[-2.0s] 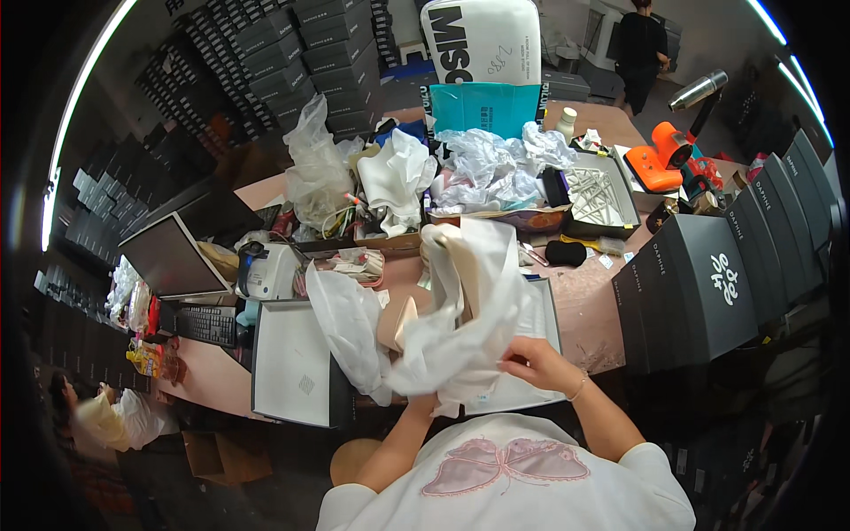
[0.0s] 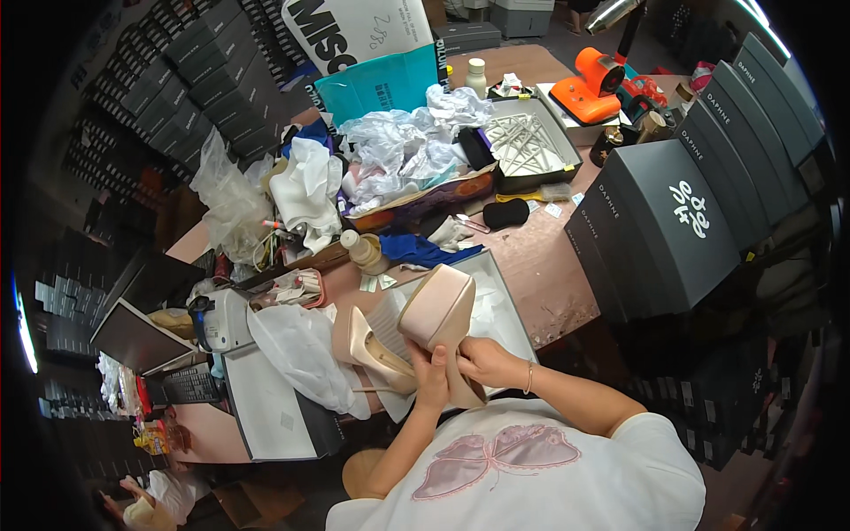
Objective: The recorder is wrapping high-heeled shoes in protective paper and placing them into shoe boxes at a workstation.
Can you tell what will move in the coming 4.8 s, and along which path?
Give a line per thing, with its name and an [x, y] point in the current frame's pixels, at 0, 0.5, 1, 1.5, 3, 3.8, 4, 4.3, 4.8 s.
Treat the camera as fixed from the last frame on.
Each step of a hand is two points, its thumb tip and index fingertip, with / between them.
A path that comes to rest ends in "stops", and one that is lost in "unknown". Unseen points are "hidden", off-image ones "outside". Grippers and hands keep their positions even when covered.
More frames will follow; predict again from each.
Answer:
champagne satin high-heeled shoe: [441, 325] [437, 348] [439, 370] [438, 378] [404, 342] [410, 367] [426, 377] [436, 385] [419, 397]
left hand: [437, 347]/[416, 319] [397, 337]/[448, 327] [403, 363]/[434, 349] [401, 368]/[432, 354] [418, 379]/[371, 347] [375, 346]/[383, 320] [380, 312]/[397, 314] [377, 330]/[398, 336] [356, 345]/[378, 344]
right hand: [453, 359]/[459, 356] [452, 306]/[442, 294] [428, 352]/[427, 349] [427, 366]/[427, 359] [435, 317]/[415, 304] [445, 420]/[419, 378] [446, 433]/[419, 395] [401, 381]/[413, 380] [378, 396]/[400, 396]

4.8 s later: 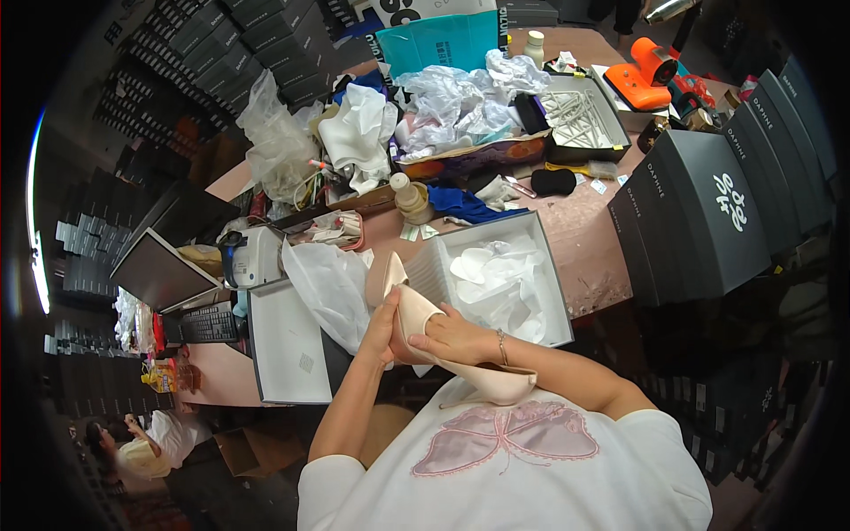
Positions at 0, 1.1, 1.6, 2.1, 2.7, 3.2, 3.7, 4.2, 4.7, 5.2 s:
champagne satin high-heeled shoe: [452, 348] [421, 342] [444, 331] [450, 324] [445, 333] [451, 346] [460, 332] [447, 344] [461, 328] [467, 327]
white toe shaper insert: [471, 265] [471, 265] [474, 280] [466, 321] hidden hidden hidden hidden hidden hidden
white tissue wad: hidden hidden hidden hidden [491, 251] [492, 252] [454, 316] hidden hidden hidden
white tissue wad: hidden hidden hidden hidden hidden hidden [493, 247] [498, 240] [452, 309] [459, 302]
left hand: [395, 286]/[416, 290] [377, 331]/[423, 318] [398, 322]/[444, 308] [414, 309]/[442, 296] [405, 323]/[438, 308] [410, 328]/[467, 316] [414, 318]/[459, 305] [409, 329]/[459, 320] [415, 310]/[464, 298] [428, 306]/[476, 300]
right hand: [412, 340]/[432, 346] [460, 312]/[456, 298] [498, 285]/[487, 261] [485, 335]/[483, 329] [430, 328]/[433, 324] [490, 254]/[496, 248] [475, 324]/[468, 308] [497, 252]/[495, 244] [465, 324]/[466, 311] [465, 302]/[474, 285]

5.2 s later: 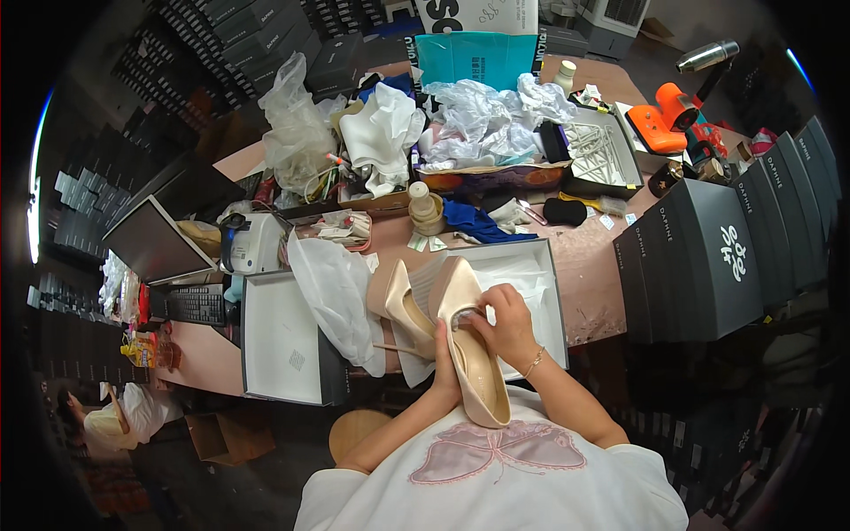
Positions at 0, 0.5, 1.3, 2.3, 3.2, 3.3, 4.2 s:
champagne satin high-heeled shoe: [469, 342] [466, 339] [517, 314] [517, 326] [499, 329] [500, 325] [545, 329]
champagne satin high-heeled shoe: [402, 305] [402, 305] [405, 312] [435, 333] [450, 334] [448, 328] [445, 336]
left hand: [433, 318]/[481, 317] [427, 314]/[472, 302] [414, 317]/[386, 312] [423, 360]/[426, 331] [440, 360]/[431, 330] [439, 356]/[431, 325] [442, 347]/[478, 350]
right hand: [471, 318]/[482, 302] [476, 323]/[478, 274] [523, 336]/[516, 322] [540, 342]/[528, 318] [516, 356]/[518, 317] [517, 354]/[521, 312] [544, 345]/[513, 357]

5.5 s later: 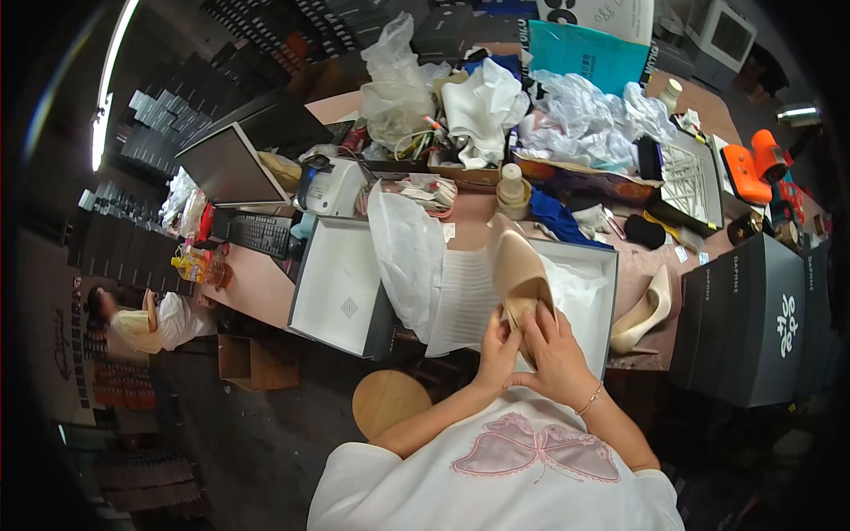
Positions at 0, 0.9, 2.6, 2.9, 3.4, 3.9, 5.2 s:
champagne satin high-heeled shoe: [522, 285] [597, 363] [480, 347] [500, 319] hidden hidden hidden
white translucent shoe bag: [575, 295] [575, 295] [575, 295] [575, 295] hidden hidden [432, 275]
white translucent shoe bag: [405, 259] [418, 239] [435, 297] [484, 300] [529, 264] [582, 276] [571, 325]
left hand: [518, 322]/[507, 301] [425, 195]/[421, 208] [400, 394]/[409, 384] [493, 429]/[513, 427] [468, 315]/[478, 283] [559, 360]/[564, 321] [470, 337]/[487, 303]
right hand: [517, 376]/[529, 312] [626, 409]/[606, 374] [500, 332]/[477, 317] [492, 319]/[499, 293] [484, 320]/[502, 287] [654, 346]/[640, 306] [578, 354]/[577, 328]

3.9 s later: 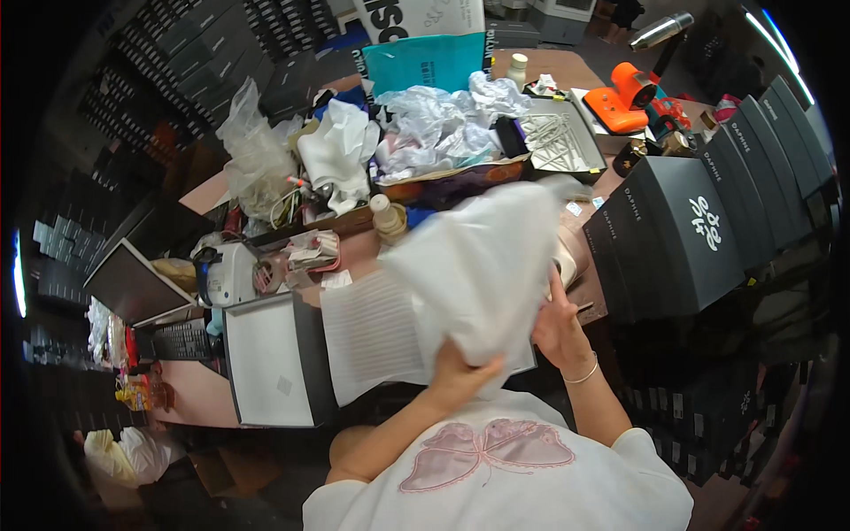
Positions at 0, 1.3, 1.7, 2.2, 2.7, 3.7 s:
white translucent shoe bag: [481, 272] [494, 317] [576, 311] [583, 316] [610, 322] [438, 318]
white ribbed foam sheet: [375, 335] [375, 335] [415, 322] [411, 318] [433, 305] [457, 307]
left hand: [490, 356]/[478, 320] [402, 369]/[404, 333] [430, 343]/[432, 338] [421, 340]/[423, 335] [506, 299]/[506, 293] [391, 372]/[398, 372]
right hand: [574, 306]/[546, 276] [509, 342]/[498, 320] [585, 349]/[575, 321] [593, 353]/[584, 322] [578, 341]/[562, 325] [465, 355]/[464, 321]

